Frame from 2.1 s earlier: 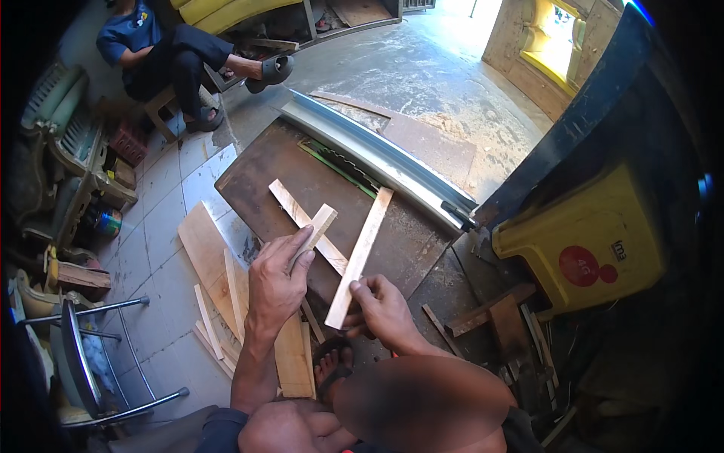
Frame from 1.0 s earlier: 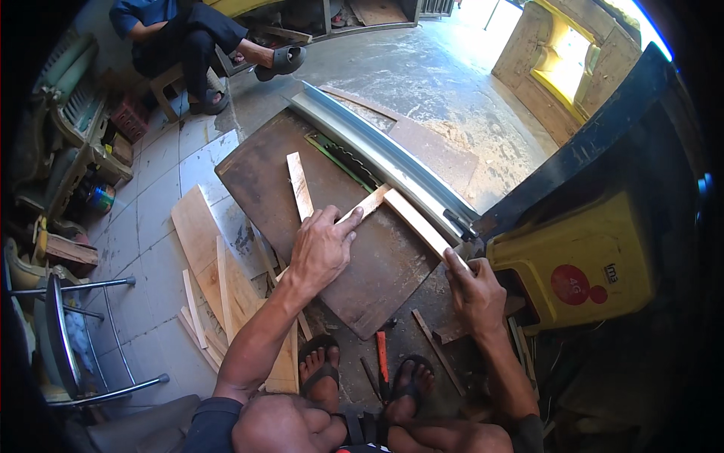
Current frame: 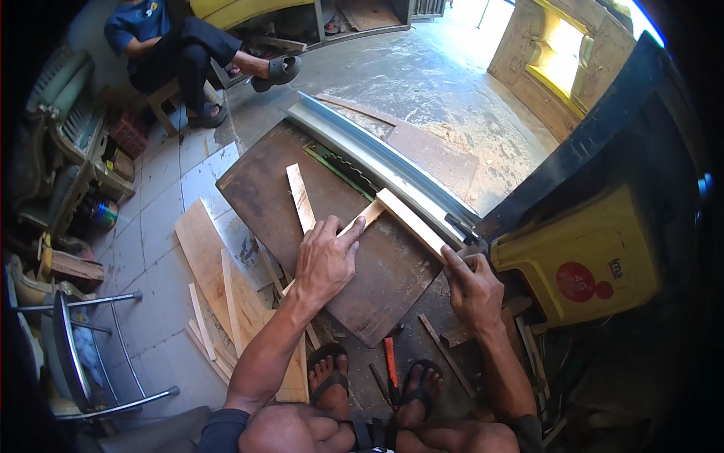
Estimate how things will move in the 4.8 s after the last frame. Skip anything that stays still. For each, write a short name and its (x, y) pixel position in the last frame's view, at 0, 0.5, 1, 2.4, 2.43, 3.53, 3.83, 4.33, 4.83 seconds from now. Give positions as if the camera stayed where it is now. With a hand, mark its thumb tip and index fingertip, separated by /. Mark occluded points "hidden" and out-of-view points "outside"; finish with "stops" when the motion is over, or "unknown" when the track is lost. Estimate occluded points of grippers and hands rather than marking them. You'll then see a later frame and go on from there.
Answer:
narrow pale wood stick: (339, 241) (340, 237) (340, 237) (360, 282) (360, 281) (346, 275) stops
pale wood strip: (416, 225) (426, 228) (420, 216) (442, 262) (443, 263) (437, 266) stops
left hand: (354, 243)/(362, 218) (355, 241)/(360, 217) (355, 240)/(362, 217) (370, 289)/(381, 266) (367, 286)/(378, 263) (354, 282)/(372, 257) stops
right hand: (450, 272)/(447, 247) (458, 273)/(455, 251) (456, 255)/(447, 234) (472, 304)/(468, 281) (473, 307)/(470, 284) (466, 316)/(466, 294) stops

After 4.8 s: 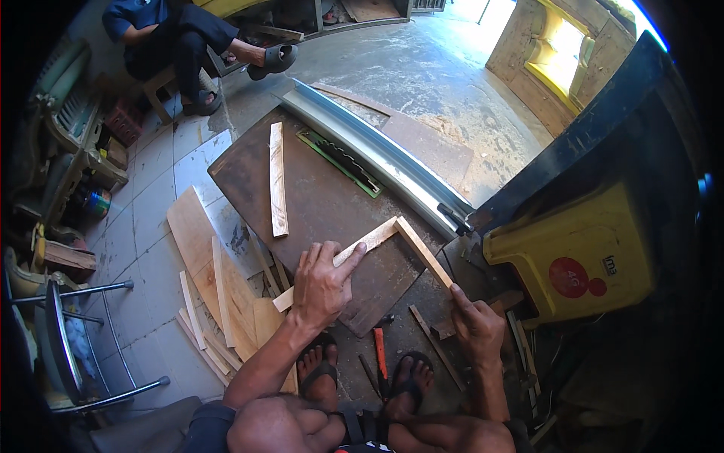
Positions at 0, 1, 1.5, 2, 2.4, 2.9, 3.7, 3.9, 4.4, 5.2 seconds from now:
pale wood strip with diagonal grain: (277, 179) (277, 179) (277, 179) (277, 179) (277, 179) (274, 177) (354, 213) (352, 232) stops
narrow pale wood stick: (337, 262) (333, 265) (334, 264) (349, 253) (343, 260) (339, 247) (334, 225) (331, 246) stops
pale wood strip: (428, 256) (420, 262) (410, 266) (409, 259) (364, 260) (339, 230) (345, 221) (342, 240) stops
pale wood strip: (221, 291) (221, 291) (221, 291) (221, 291) (221, 291) (221, 291) (221, 291) (215, 285) (193, 308) (197, 315)
left hand: (346, 270)/(365, 245) (343, 272)/(358, 244) (344, 271)/(357, 248) (346, 269)/(342, 241) (337, 264)/(352, 247) (279, 211)/(260, 191) (289, 274)/(292, 267) (238, 293)/(227, 286) (198, 324)/(186, 322) (213, 330)/(201, 336)
right hand: (455, 308)/(455, 286) (436, 309)/(447, 283) (429, 308)/(437, 283) (422, 312)/(423, 293) (374, 320)/(388, 281) (372, 284)/(381, 243) (384, 269)/(394, 232) (398, 273)/(406, 243) (422, 287)/(421, 269) (425, 290)/(422, 274)

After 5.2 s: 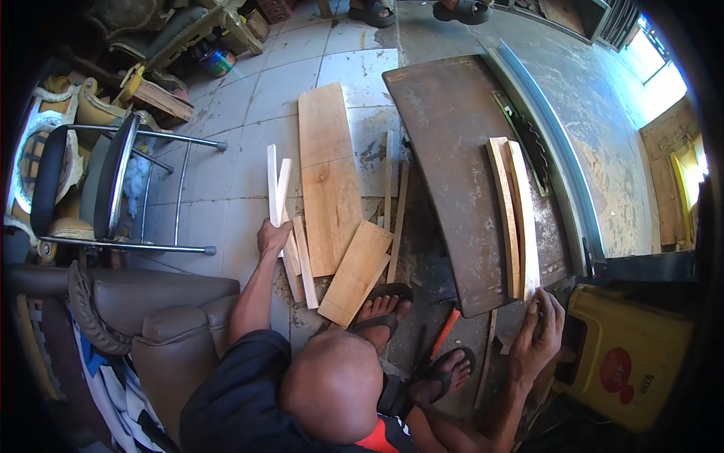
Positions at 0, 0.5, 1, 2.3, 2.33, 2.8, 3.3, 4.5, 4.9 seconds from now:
narrow pale wood stick: (505, 219) (505, 219) (505, 219) (505, 219) (505, 219) (505, 219) (505, 219) (521, 172) (527, 174)
pale wood strip: (281, 204) (294, 227) (290, 234) (523, 188) (516, 186) (462, 193) (450, 185) (455, 193) (448, 192)
pale wood strip: (273, 195) (287, 225) (283, 235) (545, 215) (544, 215) (602, 224) (622, 247) (486, 199) (480, 194)
pale wood strip: (304, 263) (301, 280) (303, 263) (495, 201) (493, 200) (483, 198) (483, 198) (488, 145) (481, 168)
long brown wood strip: (292, 266) (309, 274) (299, 289) (524, 203) (518, 202) (569, 215) (598, 238) (588, 263) (588, 263)
left hand: (292, 225)/(273, 225) (310, 260)/(301, 249) (309, 261)/(303, 252) (475, 251)/(462, 204) (473, 250)/(459, 203) (454, 233)/(452, 198) (458, 223)/(454, 196) (464, 240)/(474, 215) (454, 227)/(464, 204)
right hand: (536, 305)/(543, 290) (541, 299)/(545, 284) (541, 299)/(547, 284) (517, 286)/(540, 246) (516, 286)/(538, 247) (550, 298)/(580, 280) (560, 301)/(594, 287) (498, 234)/(503, 213) (501, 265)/(508, 238)

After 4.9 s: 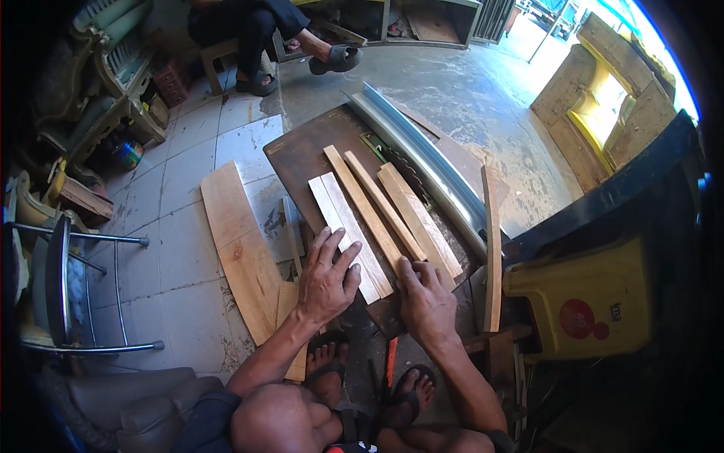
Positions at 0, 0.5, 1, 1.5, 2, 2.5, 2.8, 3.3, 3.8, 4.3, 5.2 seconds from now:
narrow pale wood stick: (385, 205) (383, 203) (360, 164) (323, 107) stops
pale wood strip: (416, 228) (416, 228) (421, 227) (419, 230) (419, 230) (415, 228) (393, 233) (395, 243) (393, 238) stops
pale wood strip: (342, 239) (342, 239) (343, 239) (352, 261) (357, 263) (363, 267) stops
pale wood strip: (356, 234) (357, 235) (354, 217) (366, 240) (369, 249) (375, 256) (375, 257) (374, 258) (373, 255) (371, 262) (371, 262)
pale wood strip: (364, 208) (363, 218) (370, 223) (376, 229) (377, 240) (383, 247) (383, 249) (384, 252) (382, 248) (381, 254) (381, 254)
left hand: (355, 267)/(357, 244) (381, 277)/(362, 242) (390, 224)/(387, 199) (339, 183)/(330, 163) (353, 185)/(345, 173) (349, 187)/(343, 183) (350, 188)/(345, 183) (365, 189)/(366, 180) (385, 254)/(394, 215) (383, 252)/(395, 219) (380, 249)/(390, 223)
right hand: (409, 284)/(406, 260) (419, 257)/(424, 238) (458, 281)/(461, 269) (414, 283)/(409, 265) (371, 313)/(401, 273) (418, 292)/(437, 264) (424, 292)/(427, 271) (375, 329)/(412, 274) (389, 324)/(413, 278) (426, 291)/(434, 269) (428, 291)/(427, 269)

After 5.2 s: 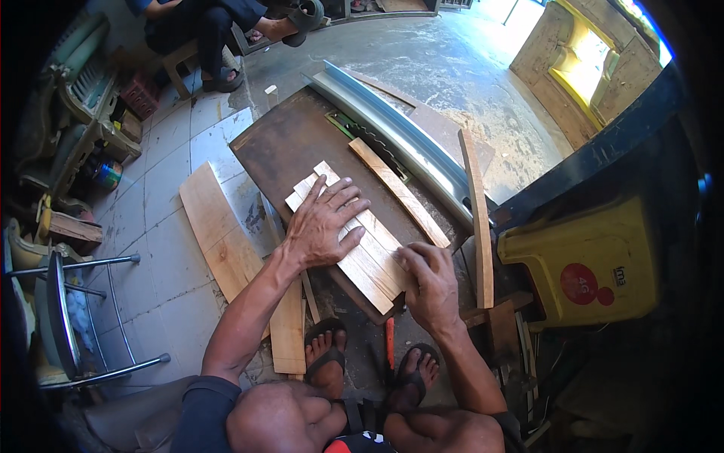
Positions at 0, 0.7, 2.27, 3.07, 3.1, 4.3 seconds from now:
pale wood strip with diagonal grain: (399, 193) (382, 203) (348, 203) stops
pale wood strip: (366, 219) (336, 211) stops
long brown wood strip: (480, 217) (480, 217) (476, 202) (409, 217) stops
pale wood strip: hidden hidden hidden (494, 184) (494, 184) (413, 256)
left hand: (358, 231)/(365, 203) (360, 230)/(370, 200) (350, 233)/(370, 207) (340, 235)/(354, 208) (339, 234)/(353, 207) (336, 213)/(342, 182)
right hand: (413, 270)/(408, 247) (422, 259)/(419, 241) (476, 254)/(492, 228) (482, 222)/(485, 213) (480, 219)/(483, 212) (455, 324)/(446, 299)

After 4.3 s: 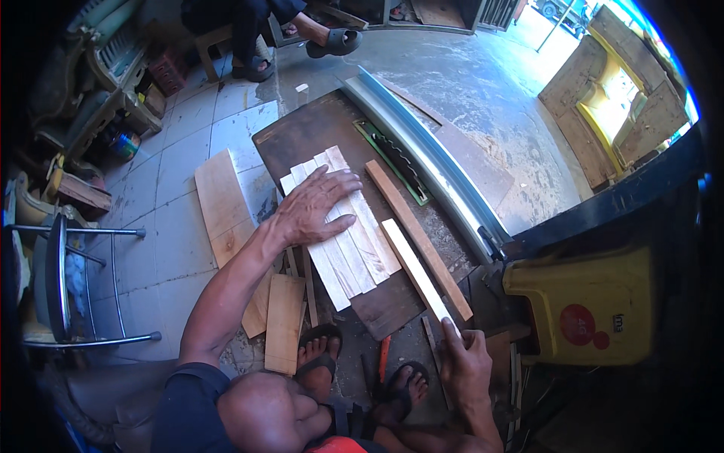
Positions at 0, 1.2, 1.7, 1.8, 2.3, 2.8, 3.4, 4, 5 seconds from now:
long brown wood strip: (420, 238) (420, 238) (420, 238) (420, 238) (420, 238) (420, 238) (420, 238) (420, 238) (424, 210)
short wide wooden board: (284, 324) (284, 324) (284, 324) (284, 324) (284, 324) (284, 324) (284, 324) (232, 290) (227, 286)
pale wood strip: (419, 275) (371, 197) (372, 199) (369, 199) (369, 197) (368, 194) (370, 200) stops
pair of brown wood sticks: hidden hidden hidden hidden hidden hidden (261, 388) (261, 388) (244, 320)
left hand: (348, 221)/(359, 190) (346, 218)/(364, 190) (350, 216)/(368, 188) (348, 217)/(366, 189) (347, 218)/(365, 190) (348, 216)/(367, 189) (276, 240)/(257, 219) (247, 294)/(225, 275) (249, 317)/(229, 303)
right hand: (450, 348)/(445, 322) (393, 263)/(395, 236) (395, 261)/(398, 234) (391, 263)/(394, 237) (384, 271)/(383, 256) (370, 276)/(384, 259) (401, 268)/(410, 246) (411, 266)/(416, 250) (451, 281)/(460, 264)

